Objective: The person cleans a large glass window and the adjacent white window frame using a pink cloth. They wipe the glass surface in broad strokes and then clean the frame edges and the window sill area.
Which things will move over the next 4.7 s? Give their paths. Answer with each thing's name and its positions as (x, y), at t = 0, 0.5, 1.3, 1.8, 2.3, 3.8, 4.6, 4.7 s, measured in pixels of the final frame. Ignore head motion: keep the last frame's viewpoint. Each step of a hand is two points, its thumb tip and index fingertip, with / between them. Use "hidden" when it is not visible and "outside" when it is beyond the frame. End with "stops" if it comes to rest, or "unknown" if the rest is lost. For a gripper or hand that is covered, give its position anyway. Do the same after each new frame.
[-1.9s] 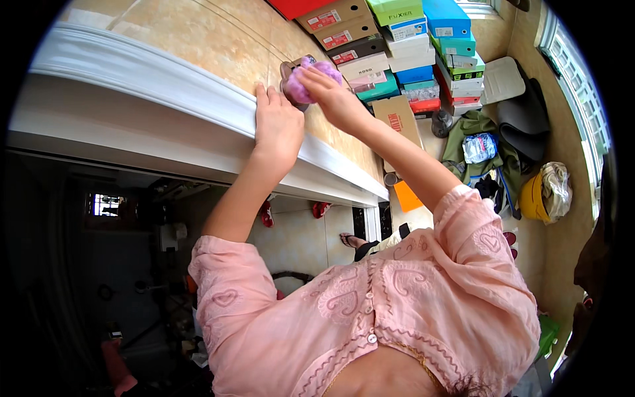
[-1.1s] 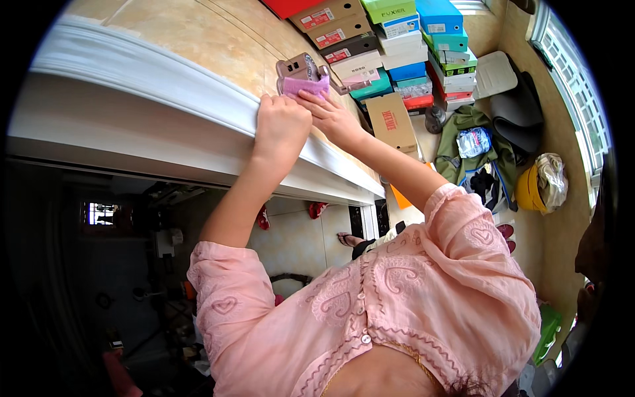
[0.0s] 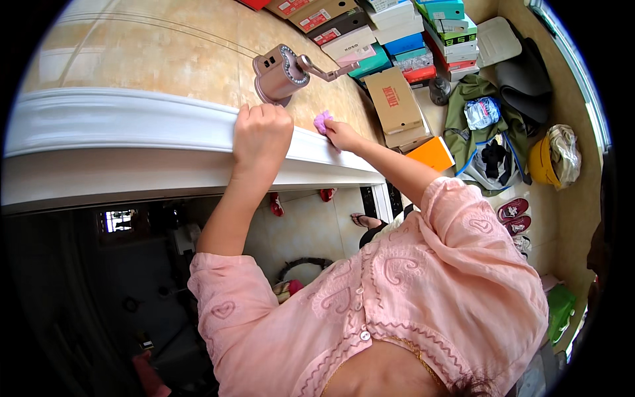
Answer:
pink-purple cleaning cloth: (323, 122) (318, 112) (343, 109) (336, 107) (328, 117) (158, 42) (249, 74) (260, 83)
left hand: (274, 119)/(273, 121) (275, 118)/(274, 123) (279, 102)/(273, 118) (307, 104)/(294, 82) (286, 96)/(284, 89) (273, 116)/(267, 125) (268, 110)/(263, 126) unknown
right hand: (323, 128)/(321, 131) (321, 119)/(313, 117) (360, 98)/(340, 98) (361, 93)/(333, 89) (359, 89)/(334, 96) (156, 37)/(140, 53) (253, 103)/(234, 89) (267, 111)/(251, 97)

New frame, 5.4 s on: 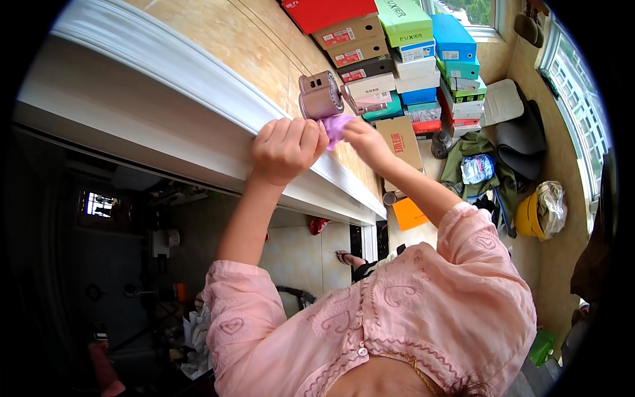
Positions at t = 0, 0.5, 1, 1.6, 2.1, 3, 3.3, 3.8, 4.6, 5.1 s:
pink-purple cleaning cloth: (336, 128) (336, 84) (350, 98) (355, 108) (362, 110) (349, 160) (347, 143) (345, 154) (340, 149) (345, 134)
left hand: (316, 122)/(307, 136) (316, 127)/(310, 133) (315, 125)/(308, 133) (315, 119)/(308, 131) (340, 112)/(327, 124) (323, 115)/(315, 124) (324, 114)/(316, 123) (321, 112)/(314, 125) (322, 114)/(314, 125) (317, 124)/(311, 123)
right hand: (347, 143)/(340, 136) (318, 72)/(312, 75) (343, 69)/(345, 80) (356, 104)/(354, 100) (366, 122)/(360, 112) (351, 164)/(348, 156) (336, 143)/(337, 138) (339, 160)/(338, 151) (335, 158)/(332, 148) (340, 134)/(340, 129)

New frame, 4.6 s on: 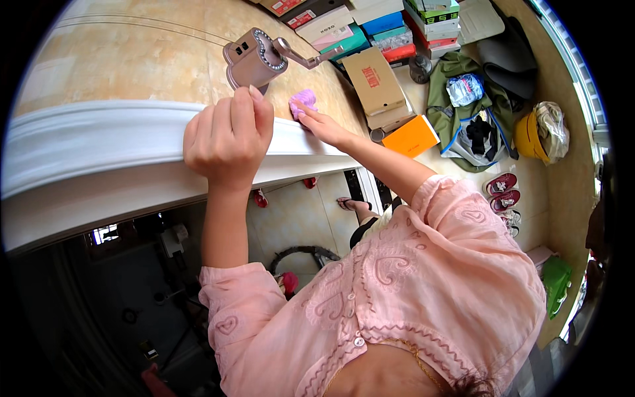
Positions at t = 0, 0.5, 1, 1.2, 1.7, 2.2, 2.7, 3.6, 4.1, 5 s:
pink-purple cleaning cloth: (303, 103) (307, 82) (324, 115) (328, 115) (338, 123) (347, 114) (330, 118) (306, 79) (347, 125) (306, 57)
left hand: (247, 88)/(242, 104) (244, 102)/(239, 102) (236, 91)/(237, 101) (239, 84)/(236, 104) (312, 111)/(304, 104) (332, 130)/(331, 111) (307, 142)/(304, 128) (333, 146)/(327, 136) (339, 146)/(333, 136) (347, 145)/(343, 134)
right hand: (299, 115)/(294, 104) (301, 85)/(301, 79) (333, 102)/(316, 107) (353, 96)/(329, 96) (363, 94)/(337, 95) (352, 101)/(339, 99) (321, 119)/(322, 113) (302, 86)/(297, 77) (338, 118)/(337, 114) (298, 58)/(294, 52)

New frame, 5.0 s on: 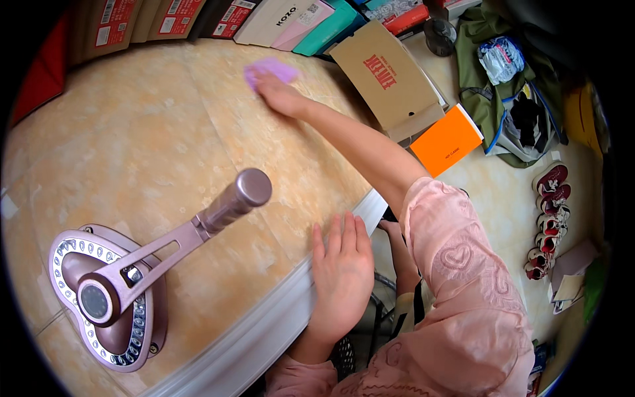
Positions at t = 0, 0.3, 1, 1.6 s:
pink-purple cleaning cloth: (269, 73) (330, 95) (321, 79) (188, 56)
left hand: (364, 243)/(355, 222) (370, 247)/(362, 225) (379, 253)/(371, 232) (383, 262)/(380, 239)
right hand: (256, 82)/(250, 70) (318, 94)/(315, 87) (308, 75)/(306, 72) (176, 73)/(174, 59)

